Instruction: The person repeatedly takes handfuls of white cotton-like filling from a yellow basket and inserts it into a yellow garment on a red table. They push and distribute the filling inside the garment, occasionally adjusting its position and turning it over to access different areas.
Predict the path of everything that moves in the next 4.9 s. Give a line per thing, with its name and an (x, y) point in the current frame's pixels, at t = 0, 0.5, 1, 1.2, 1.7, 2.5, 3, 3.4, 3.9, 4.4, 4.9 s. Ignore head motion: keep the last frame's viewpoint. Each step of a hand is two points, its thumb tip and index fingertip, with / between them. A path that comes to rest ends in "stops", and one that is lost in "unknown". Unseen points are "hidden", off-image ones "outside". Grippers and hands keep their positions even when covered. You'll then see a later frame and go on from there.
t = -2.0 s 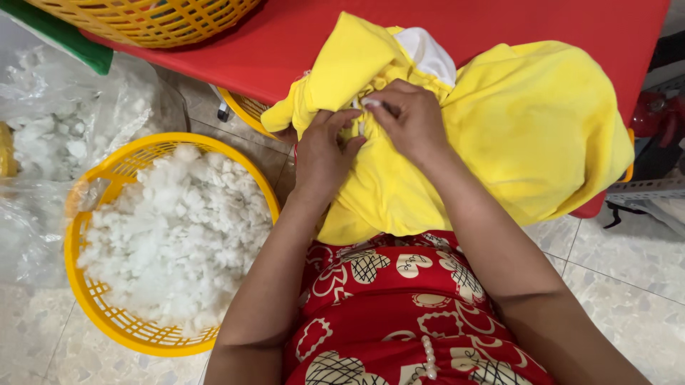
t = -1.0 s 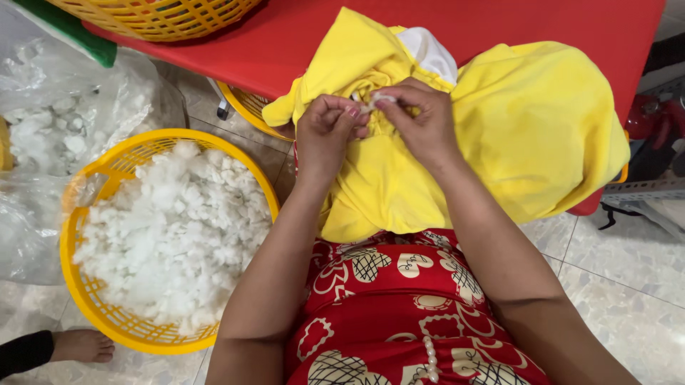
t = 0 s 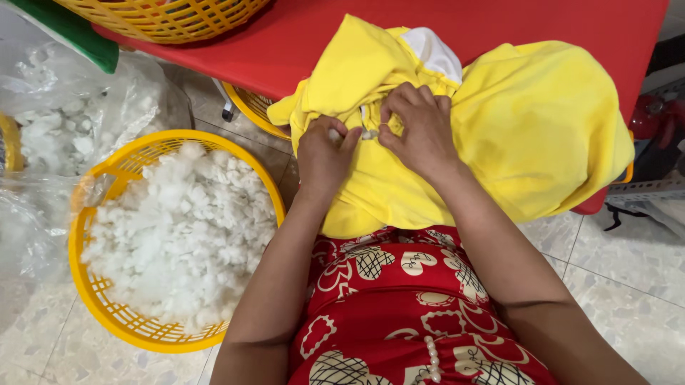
yellow and white plush toy cover: (455, 137) (456, 136) (450, 135) (449, 136) (448, 136) (451, 134) (451, 134) (442, 135) (434, 128) stops
small wad of white stuffing: (335, 135) (321, 135) (318, 135) (318, 135) (311, 140) (352, 122) (349, 117) (343, 141) (239, 153) hidden hidden
left hand: (358, 131)/(341, 134) (335, 128)/(330, 129) (338, 125)/(338, 129) (338, 124)/(338, 128) (329, 120)/(334, 127) (349, 113)/(356, 129) (331, 114)/(343, 115) (332, 110)/(349, 116) (253, 140)/(259, 144) (271, 190)/(252, 179) (267, 187)/(242, 165)
right hand: (381, 133)/(384, 125) (388, 130)/(370, 120) (353, 143)/(360, 123) (352, 148)/(362, 127) (373, 118)/(373, 110) (376, 117)/(375, 114) (372, 115)/(366, 109) (342, 151)/(341, 138) (341, 163)/(325, 122) (379, 136)/(364, 114) (379, 141)/(368, 122)

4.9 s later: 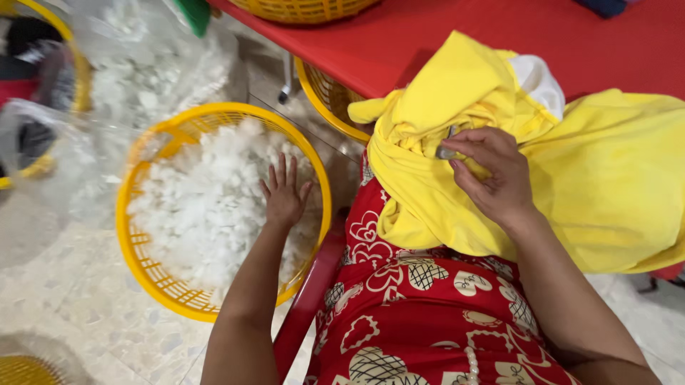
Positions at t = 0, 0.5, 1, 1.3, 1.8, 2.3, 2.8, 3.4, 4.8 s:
yellow and white plush toy cover: (519, 160) (554, 178) (539, 174) (531, 170) (538, 170) (530, 170) (521, 176) (534, 168) (539, 165)
left hand: (311, 183)/(293, 157) (419, 180)/(427, 149) (420, 166)/(403, 130) (427, 159)/(422, 147) (420, 143)/(423, 135) (425, 137)/(398, 124) (397, 109)/(385, 114) (426, 141)/(418, 97) (400, 148)/(391, 152)
right hand: (454, 165)/(449, 144) (458, 158)/(461, 142) (445, 165)/(444, 138) (437, 161)/(433, 141) (446, 146)/(447, 137) (440, 148)/(460, 118) (502, 115)/(510, 108) (490, 158)/(494, 143) (453, 157)/(453, 126)

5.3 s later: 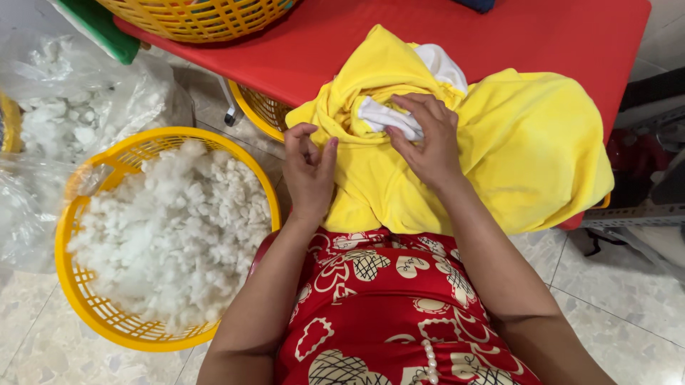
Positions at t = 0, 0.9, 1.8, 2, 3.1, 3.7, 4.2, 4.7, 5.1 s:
small tuft of white stuffing: hidden hidden hidden hidden (358, 150) (364, 153) (360, 171) (323, 183) hidden
left hand: (335, 142)/(317, 131) (359, 177)/(340, 185) (337, 173)/(343, 161) (342, 178)/(345, 158) (338, 155)/(316, 144) (356, 180)/(350, 183) (334, 147)/(371, 159) (322, 157)/(331, 164) (360, 189)/(352, 192)
right hand: (390, 133)/(394, 104) (379, 132)/(377, 101) (371, 182)/(376, 170) (367, 156)/(372, 150) (398, 163)/(399, 154) (371, 167)/(369, 149) (369, 165)/(366, 155) (372, 185)/(367, 163) (376, 205)/(376, 190)

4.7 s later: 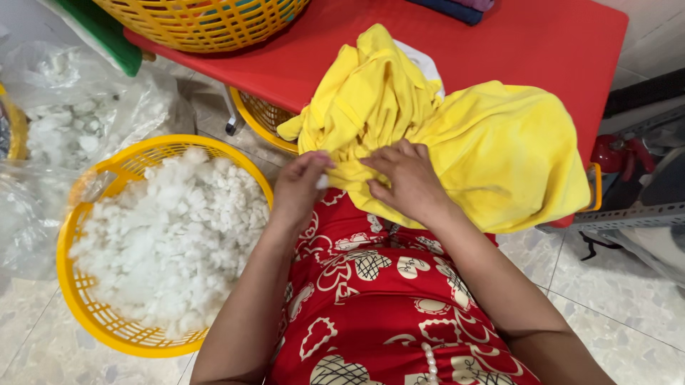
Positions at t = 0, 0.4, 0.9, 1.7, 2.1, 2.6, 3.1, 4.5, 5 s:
yellow and white plush toy cover: (439, 139) (437, 146) (437, 136) (436, 138) (432, 137) (440, 152) (450, 162) (447, 177) (454, 176)
left hand: (322, 156)/(330, 163) (358, 188)/(350, 193) (323, 125)/(319, 131) (308, 145)/(307, 151) (194, 162)/(196, 173) (333, 94)/(289, 47) (309, 182)/(311, 165) (333, 256)/(344, 224) (364, 251)/(359, 213)
right hand: (370, 183)/(365, 162) (374, 202)/(373, 188) (392, 117)/(423, 62) (356, 158)/(352, 132) (370, 165)/(362, 146) (414, 132)/(445, 76) (458, 136)/(481, 93) (390, 195)/(389, 165) (413, 168)/(406, 155)

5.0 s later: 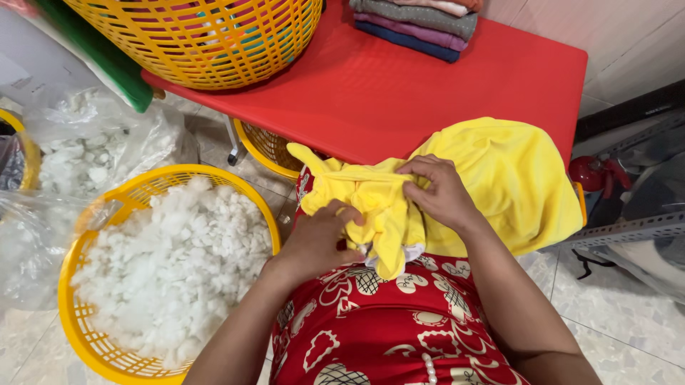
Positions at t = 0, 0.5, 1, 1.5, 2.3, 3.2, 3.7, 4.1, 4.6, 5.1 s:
yellow and white plush toy cover: (444, 192) (446, 196) (416, 150) (447, 126) (464, 117) (458, 147) (462, 147) (467, 142) (452, 147) (415, 133)
left hand: (364, 263)/(359, 228) (358, 202)/(365, 202) (289, 96)/(302, 88) (392, 176)/(385, 116) (403, 149)/(416, 120) (370, 203)/(373, 204) (420, 146)/(420, 87) (362, 200)/(377, 192) (379, 112)/(382, 89) (343, 106)/(321, 82)
right hand: (407, 187)/(401, 176) (395, 251)/(386, 235) (521, 143)/(530, 125) (429, 214)/(439, 178) (427, 188)/(425, 165) (431, 226)/(439, 222) (426, 195)/(442, 183) (478, 169)/(482, 170) (468, 151)/(474, 148) (480, 169)/(494, 135)

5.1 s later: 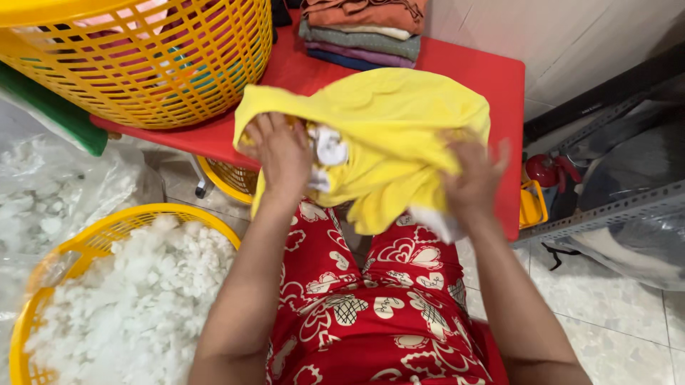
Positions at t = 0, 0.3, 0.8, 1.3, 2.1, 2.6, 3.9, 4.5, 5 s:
yellow and white plush toy cover: (375, 141) (422, 112) (384, 130) (389, 137) (391, 140) (395, 146) (399, 149) stops
left hand: (301, 121)/(277, 99) (322, 104)/(314, 90) (323, 180)/(307, 148) (281, 128)/(310, 119) (285, 141)/(257, 124) (311, 187)/(297, 165) (320, 181)/(330, 172) (311, 180)/(337, 169) (296, 179)/(297, 180)
right hand: (441, 170)/(450, 135) (576, 61)/(580, 39) (426, 197)/(436, 176) (499, 137)/(554, 109) (430, 116)/(438, 85) (303, 238)/(288, 218) (360, 214)/(355, 200) (366, 194)/(366, 185) (504, 142)/(501, 145)

